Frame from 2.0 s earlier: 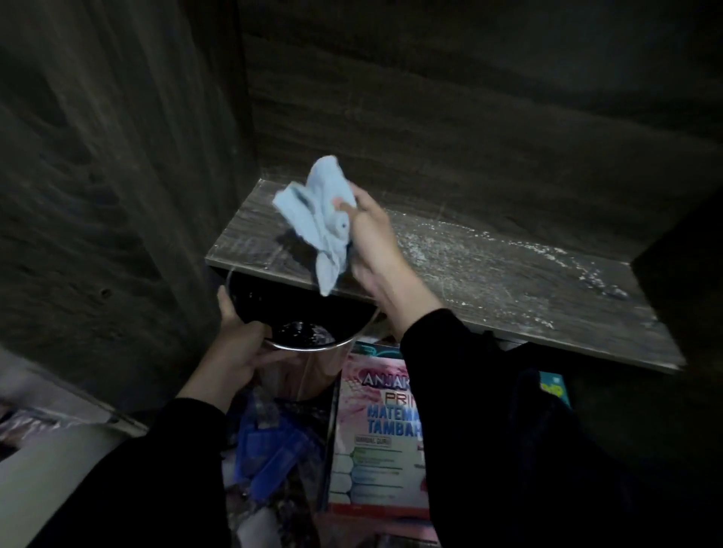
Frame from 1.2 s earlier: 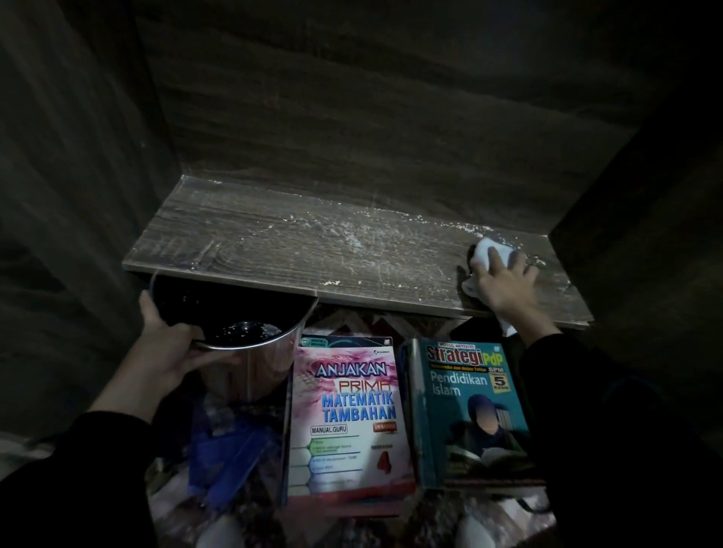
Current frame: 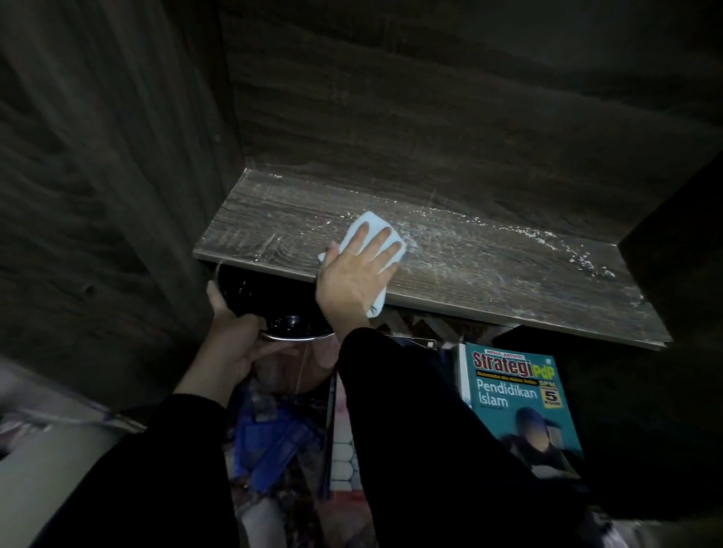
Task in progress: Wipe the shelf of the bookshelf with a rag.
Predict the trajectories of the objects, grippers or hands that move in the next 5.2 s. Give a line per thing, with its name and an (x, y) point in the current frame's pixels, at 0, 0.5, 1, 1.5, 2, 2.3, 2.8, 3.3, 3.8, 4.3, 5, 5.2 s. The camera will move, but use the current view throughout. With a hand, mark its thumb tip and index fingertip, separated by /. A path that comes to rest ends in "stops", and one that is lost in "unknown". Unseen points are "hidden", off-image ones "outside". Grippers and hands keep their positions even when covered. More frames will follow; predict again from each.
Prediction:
light blue rag: (368, 243) (249, 259) (261, 261) (282, 245) (355, 235) (338, 228) (321, 198) (248, 218) (274, 182) (229, 244) (299, 226) (271, 264)
shiny metal pot: (285, 328) (286, 341) (284, 337) (291, 333) (292, 331) (292, 332) (282, 324) (275, 318) (272, 319) (276, 318) (278, 321) (278, 328)
left hand: (264, 331)/(222, 281) (265, 312)/(212, 281) (256, 325)/(205, 283) (253, 337)/(209, 283) (254, 337)/(214, 278) (255, 335)/(213, 279) (246, 331)/(201, 278) (250, 318)/(201, 272) (245, 322)/(194, 272) (243, 322)/(195, 270) (245, 326)/(194, 275) (253, 319)/(204, 274)
right hand: (336, 243)/(369, 224) (247, 288)/(260, 242) (273, 254)/(272, 249) (301, 225)/(295, 220) (357, 216)/(352, 205) (338, 232)/(353, 203) (332, 229)/(320, 197) (251, 242)/(234, 215) (265, 199)/(264, 175) (255, 241)/(223, 243) (304, 247)/(287, 223) (294, 301)/(265, 278)

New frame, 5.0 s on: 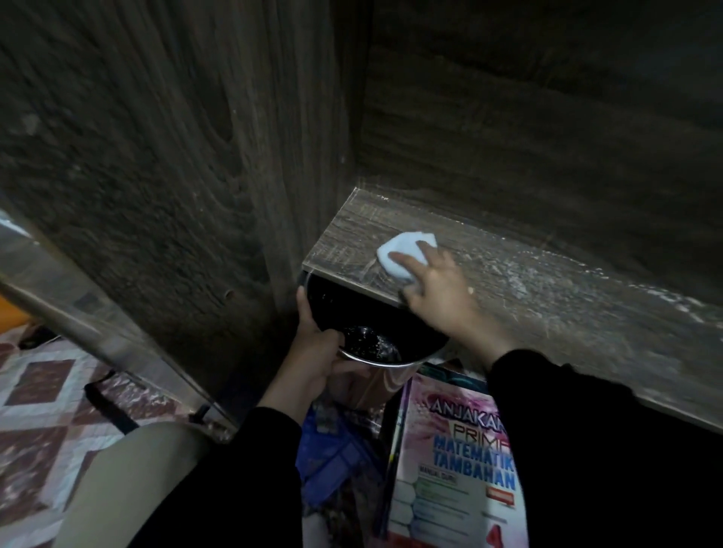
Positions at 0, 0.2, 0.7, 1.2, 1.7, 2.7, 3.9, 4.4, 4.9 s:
light blue rag: (404, 253) (374, 288) (700, 302) outside outside (678, 284) outside outside outside
shiny metal pot: (371, 346) (370, 353) (381, 353) (379, 352) (382, 354) (385, 354) (381, 353) (376, 350) (372, 348)
left hand: (340, 345)/(299, 286) (348, 340)/(309, 287) (351, 346)/(329, 286) (353, 345)/(336, 286) (357, 343)/(352, 290) (355, 344)/(348, 287) (349, 338)/(352, 294) unknown
right hand: (407, 276)/(393, 248) (392, 330)/(365, 301) (699, 325)/(699, 295) (714, 342)/outside outside (665, 303)/(676, 280) outside outside (691, 315)/outside

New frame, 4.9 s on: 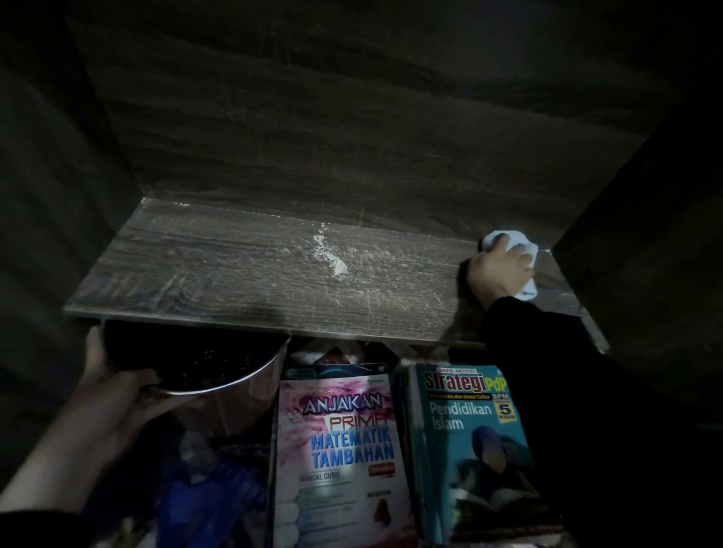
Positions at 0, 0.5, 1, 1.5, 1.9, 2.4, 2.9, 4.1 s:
light blue rag: (514, 252) (389, 239) (283, 227) (163, 283) (149, 298) (315, 252) (188, 257) (151, 206)
shiny metal pot: (203, 379) (209, 377) (211, 376) (194, 383) (191, 391) (201, 387) (181, 392) (176, 375)
left hand: (161, 378)/(130, 326) (163, 381)/(139, 317) (165, 380)/(131, 315) (155, 379)/(118, 313) (141, 390)/(86, 333) (139, 408)/(89, 338) (126, 401)/(76, 338) (132, 393)/(76, 326)
right hand: (482, 257)/(504, 243) (352, 247)/(380, 221) (264, 243)/(268, 212) (182, 305)/(150, 275) (177, 311)/(144, 277) (312, 271)/(314, 245) (209, 282)/(193, 246) (174, 209)/(133, 192)

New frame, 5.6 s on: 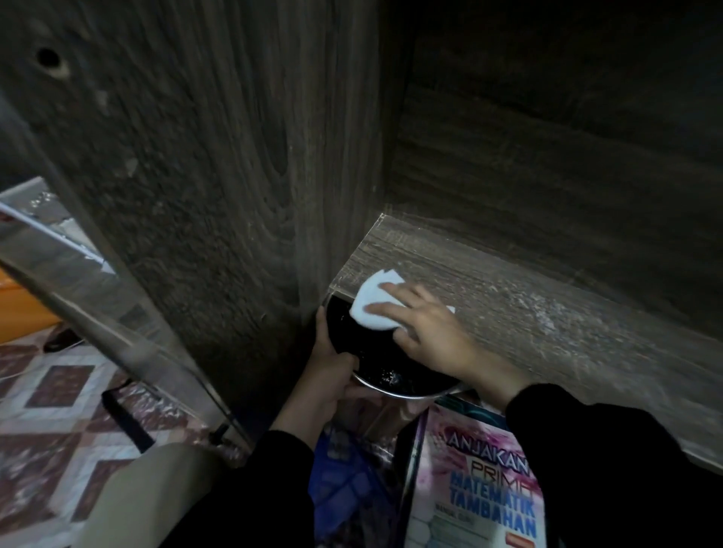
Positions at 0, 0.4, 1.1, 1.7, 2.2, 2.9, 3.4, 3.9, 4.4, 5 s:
light blue rag: (380, 299) (362, 267) (382, 319) (424, 289) (631, 312) (401, 305) (695, 330) (517, 272) (545, 288) (392, 225)
shiny metal pot: (386, 377) (384, 373) (380, 383) (392, 382) (400, 380) (398, 390) (407, 381) (407, 381) (407, 378) (394, 366)
left hand: (355, 368)/(330, 303) (364, 357)/(325, 302) (355, 363)/(329, 304) (369, 366)/(341, 308) (367, 373)/(354, 309) (381, 368)/(367, 307) (377, 371)/(378, 311) (379, 371)/(378, 310) (377, 370)/(359, 302) (377, 371)/(349, 302)
right hand: (395, 326)/(366, 308) (360, 283)/(341, 261) (400, 357)/(368, 336) (413, 305)/(409, 275) (634, 330)/(624, 311) (406, 339)/(385, 303) (702, 332)/(691, 332) (524, 277)/(512, 264) (505, 270)/(521, 264) (389, 229)/(393, 212)

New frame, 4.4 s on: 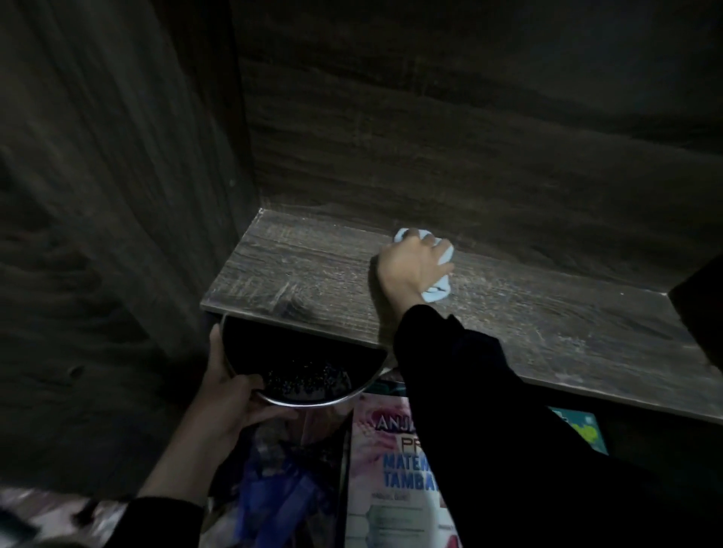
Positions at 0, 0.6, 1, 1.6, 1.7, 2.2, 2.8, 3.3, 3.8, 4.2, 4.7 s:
light blue rag: (432, 258) (270, 220) (267, 199) (277, 210) (269, 203) (248, 245) (263, 235) (269, 319) (266, 301) (483, 265) (295, 294)
shiny metal pot: (305, 383) (288, 374) (300, 373) (299, 366) (300, 367) (301, 366) (291, 372) (293, 381) (279, 389) (300, 380) (292, 395)
left hand: (268, 384)/(239, 314) (268, 385)/(228, 315) (271, 380)/(231, 313) (274, 375)/(229, 306) (271, 376)/(228, 306) (266, 378)/(225, 306) (262, 376)/(214, 314) (255, 373)/(206, 318) (254, 376)/(212, 316) (263, 370)/(224, 315) (268, 376)/(236, 317)
right hand: (392, 247)/(408, 238) (267, 225)/(268, 205) (277, 197)/(271, 181) (289, 206)/(275, 189) (284, 205)/(278, 188) (271, 256)/(243, 232) (261, 249)/(252, 222) (297, 335)/(260, 329) (276, 338)/(245, 302) (474, 293)/(481, 261) (285, 334)/(273, 287)

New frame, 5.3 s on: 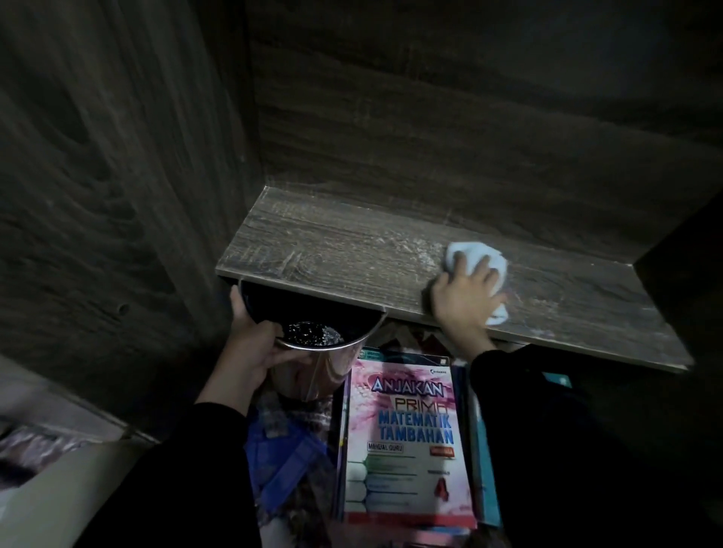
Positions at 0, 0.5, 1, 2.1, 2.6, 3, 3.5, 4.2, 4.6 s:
light blue rag: (478, 267) (281, 271) (624, 291) (327, 243) (609, 244) (575, 253) (541, 234) (411, 222) (421, 232)
left hand: (279, 339)/(249, 280) (283, 323)/(252, 279) (281, 337)/(255, 283) (279, 337)/(251, 285) (282, 335)/(265, 281) (284, 332)/(271, 281) (284, 335)/(266, 278) (282, 335)/(263, 279) (287, 331)/(258, 274)
right hand: (444, 275)/(462, 253) (298, 295)/(271, 267) (598, 316)/(614, 295) (340, 257)/(329, 229) (607, 259)/(623, 249) (556, 257)/(565, 253) (544, 240)/(544, 229) (421, 223)/(415, 205) (386, 229)/(403, 216)

